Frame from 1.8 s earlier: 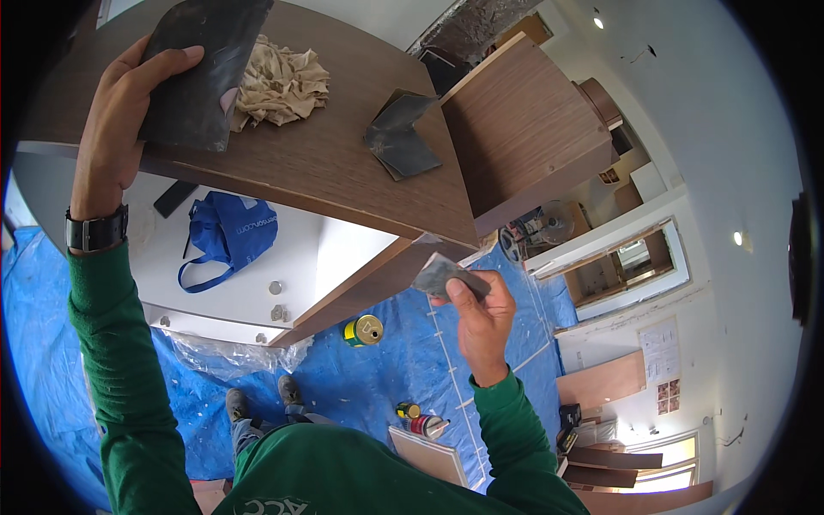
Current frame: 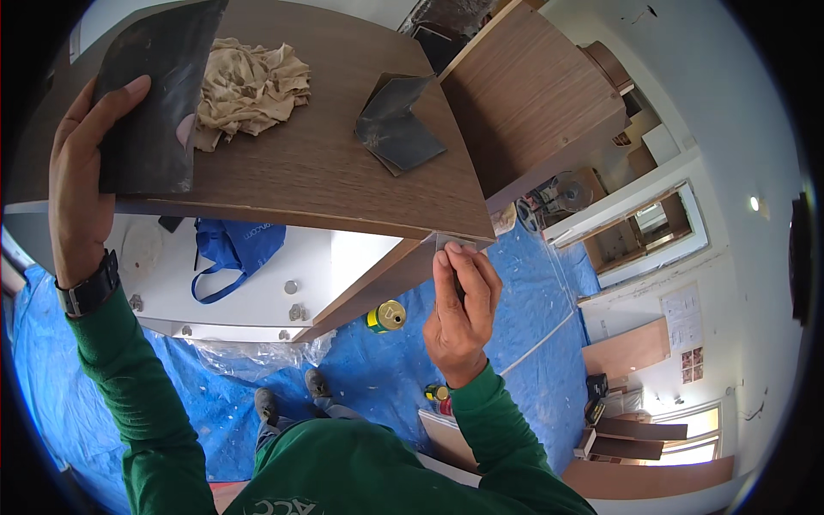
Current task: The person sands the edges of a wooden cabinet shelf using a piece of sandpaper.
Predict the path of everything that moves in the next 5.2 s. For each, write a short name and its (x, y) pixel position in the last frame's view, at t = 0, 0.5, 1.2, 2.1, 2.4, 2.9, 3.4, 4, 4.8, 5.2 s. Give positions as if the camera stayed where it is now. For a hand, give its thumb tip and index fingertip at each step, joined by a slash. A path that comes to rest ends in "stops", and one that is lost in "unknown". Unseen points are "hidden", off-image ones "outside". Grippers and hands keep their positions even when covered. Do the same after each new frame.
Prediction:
large dark sandpaper sheet: (157, 100) (160, 97) (159, 96) (163, 95) (161, 93) (286, 254) (259, 175) (283, 128) stops
small folded gray sandpaper: (451, 257) (450, 256) (452, 253) (443, 283) (453, 270) (405, 332) (377, 329) (402, 269) (408, 265) (412, 258)
left hand: (132, 105)/(147, 67) (140, 81)/(154, 68) (139, 81)/(153, 67) (142, 82)/(156, 67) (139, 82)/(155, 68) (252, 263)/(237, 206) (224, 198)/(220, 134) (281, 103)/(307, 97) (278, 104)/(303, 94) (275, 104)/(301, 93)
right hand: (442, 278)/(439, 255) (444, 280)/(443, 256) (447, 282)/(445, 253) (442, 286)/(452, 277) (451, 276)/(462, 265) (407, 354)/(406, 324) (375, 351)/(375, 329) (389, 278)/(399, 285) (394, 284)/(422, 266) (396, 273)/(425, 256)

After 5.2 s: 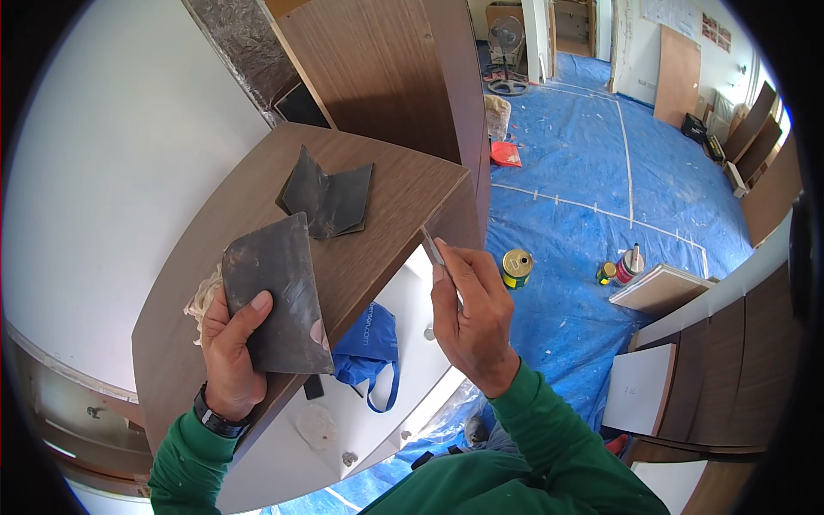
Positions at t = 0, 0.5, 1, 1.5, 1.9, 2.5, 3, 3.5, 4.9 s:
large dark sandpaper sheet: (277, 296) (278, 294) (274, 293) (273, 292) (252, 312) (389, 443) (365, 469) (362, 502) outside
small folded gray sandpaper: (436, 255) (431, 249) (458, 270) (467, 296) (469, 360) (542, 390) (506, 409) (415, 492) outside
left hand: (259, 296)/(263, 270) (262, 295)/(265, 269) (258, 293)/(261, 267) (256, 293)/(258, 266) (245, 338)/(237, 293) (382, 443)/(385, 434) (360, 471)/(363, 466) (361, 502)/(352, 492) outside
right hand: (441, 274)/(441, 244) (439, 273)/(434, 245) (460, 278)/(459, 250) (468, 307)/(463, 285) (471, 367)/(465, 351) (546, 394)/(543, 381) (508, 414)/(504, 404) (436, 499)/(413, 502) outside

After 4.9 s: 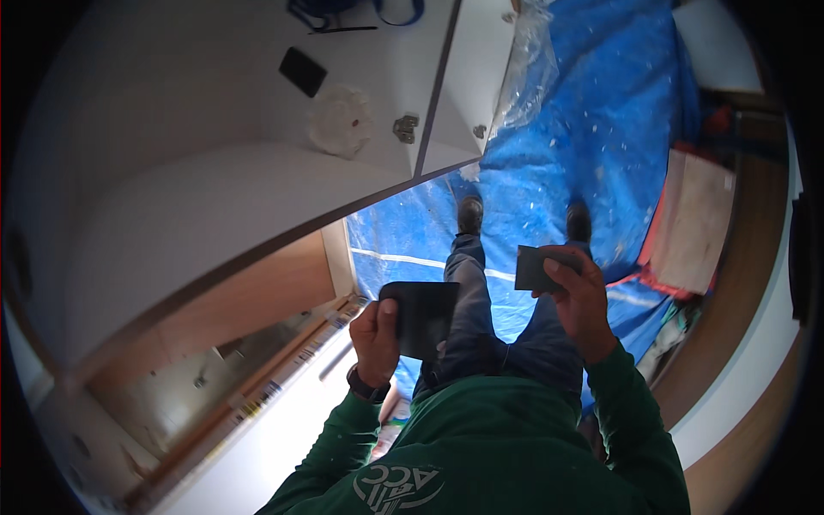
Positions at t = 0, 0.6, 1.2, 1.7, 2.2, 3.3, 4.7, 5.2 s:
large dark sandpaper sheet: (420, 318) (436, 288) (446, 284) stops
small folded gray sandpaper: (545, 269) (461, 231) (424, 190) (419, 182) (416, 185) (418, 179) (415, 185) (412, 189)
left hand: (382, 301)/(396, 317) (429, 271)/(428, 278) (437, 264)/(422, 268) (439, 262)/(428, 272) stops
right hand: (551, 264)/(543, 252) (461, 236)/(460, 226) (423, 212)/(426, 191) (416, 204)/(418, 185) (420, 206)/(417, 188) (421, 203)/(421, 184) (421, 205)/(423, 186) (414, 210)/(414, 193)

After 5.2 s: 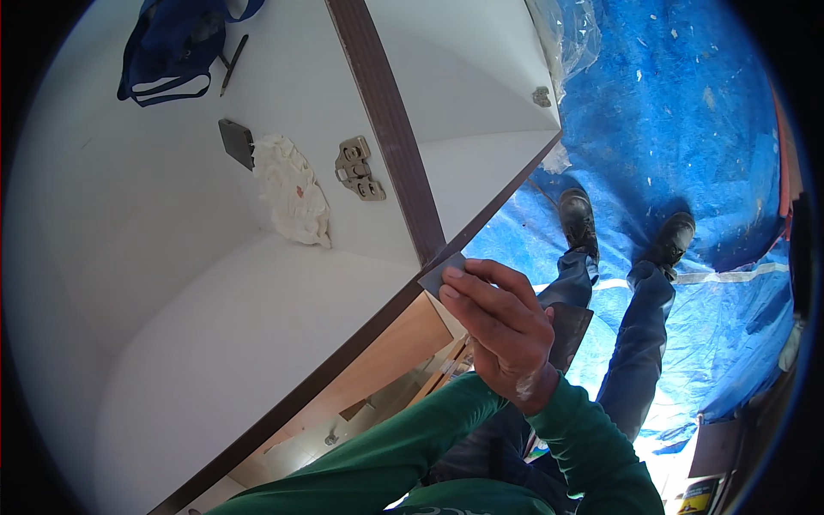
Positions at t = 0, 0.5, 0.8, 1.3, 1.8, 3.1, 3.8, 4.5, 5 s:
large dark sandpaper sheet: (568, 332) (568, 327) (569, 329) (576, 323) (560, 302) (654, 134) (529, 58) (538, 72) (539, 82)
small folded gray sandpaper: (444, 276) (443, 273) (444, 271) (463, 282) (648, 319) (676, 269) (567, 144) stops
left hand: (550, 318)/(538, 327) (550, 318)/(537, 327) (552, 317)/(538, 327) (549, 317)/(535, 324) (549, 287)/(557, 292) (647, 100)/(628, 124) (507, 47)/(511, 65) (525, 55)/(523, 68) (522, 64)/(523, 76)
right hand: (463, 309)/(445, 290) (467, 300)/(446, 283) (471, 300)/(450, 282) (503, 304)/(481, 282) (645, 332)/(651, 308) (678, 274)/(674, 262) (568, 146)/(566, 139) (562, 148)/(562, 139) (561, 149)/(562, 141)

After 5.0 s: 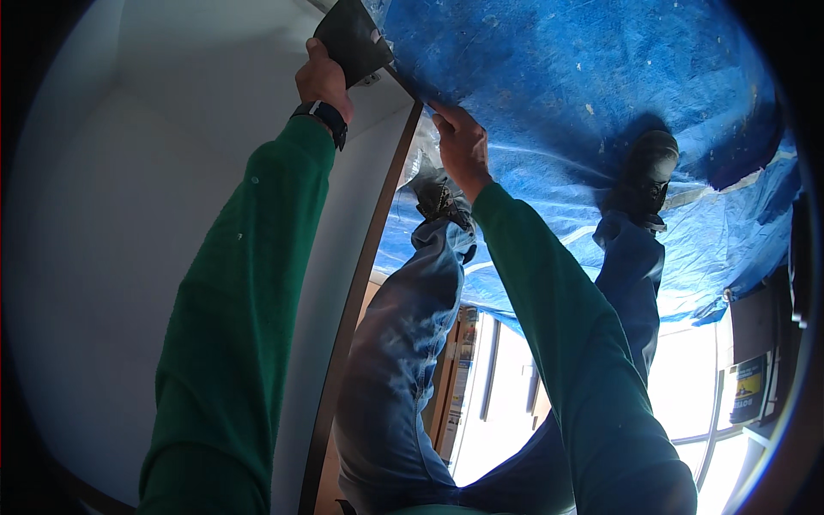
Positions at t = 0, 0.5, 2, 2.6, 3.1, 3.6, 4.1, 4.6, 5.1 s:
large dark sandpaper sheet: (353, 41) (356, 40) (361, 43) (369, 42) (361, 46) (368, 45) (364, 47) (355, 43) (347, 40)
small folded gray sandpaper: (431, 106) (435, 104) (429, 101) (442, 107) (433, 106) (437, 104) (433, 95) (466, 126) (433, 74)
right hand: (435, 116)/(432, 102) (439, 114)/(435, 101) (435, 108)/(428, 98) (435, 113)/(440, 105) (439, 101)/(443, 105) (438, 95)/(438, 95) (437, 80)/(438, 77) (464, 120)/(468, 110) (431, 72)/(435, 64)

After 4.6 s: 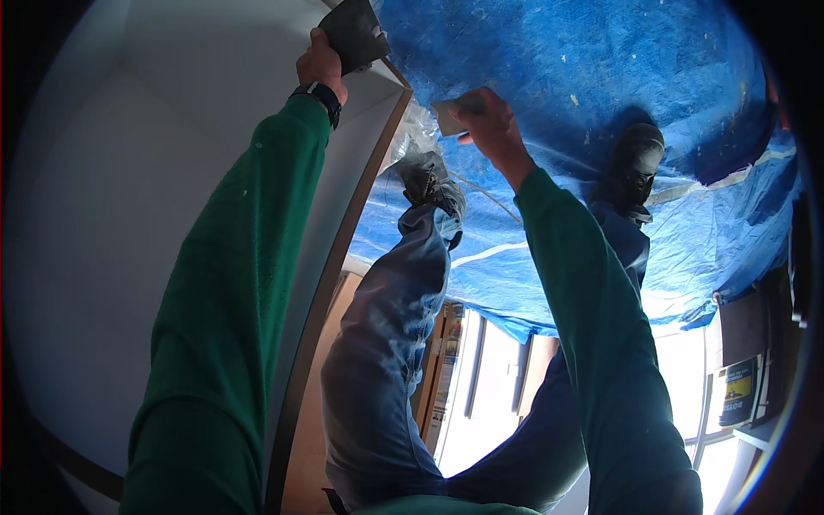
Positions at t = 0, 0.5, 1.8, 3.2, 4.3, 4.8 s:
large dark sandpaper sheet: (353, 33) (345, 30) hidden outside hidden hidden
small folded gray sandpaper: (455, 115) (425, 64) hidden hidden hidden hidden
right hand: (453, 108)/(458, 100) (423, 61)/(427, 54) unknown

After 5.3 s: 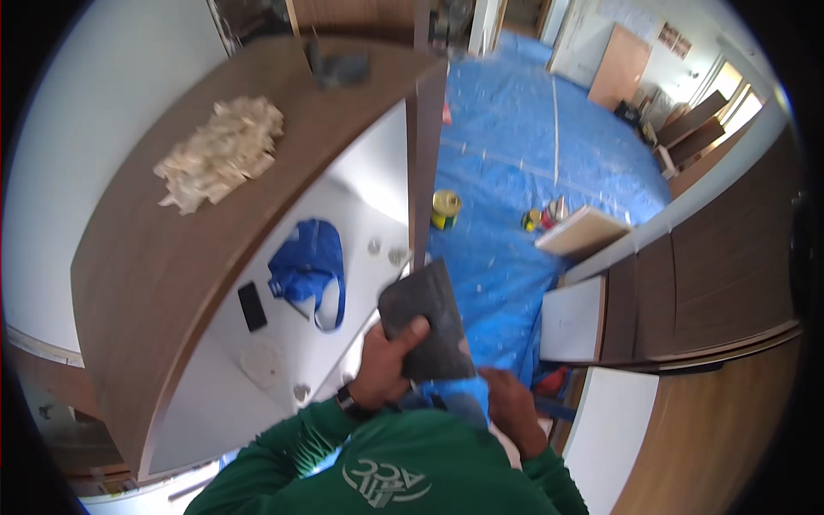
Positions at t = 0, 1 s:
large dark sandpaper sheet: (426, 322) (348, 320)
small folded gray sandpaper: (433, 402) (459, 295)
left hand: (417, 324)/(420, 304) (338, 315)/(338, 315)
right hand: (493, 388)/(479, 370) (461, 297)/(456, 294)

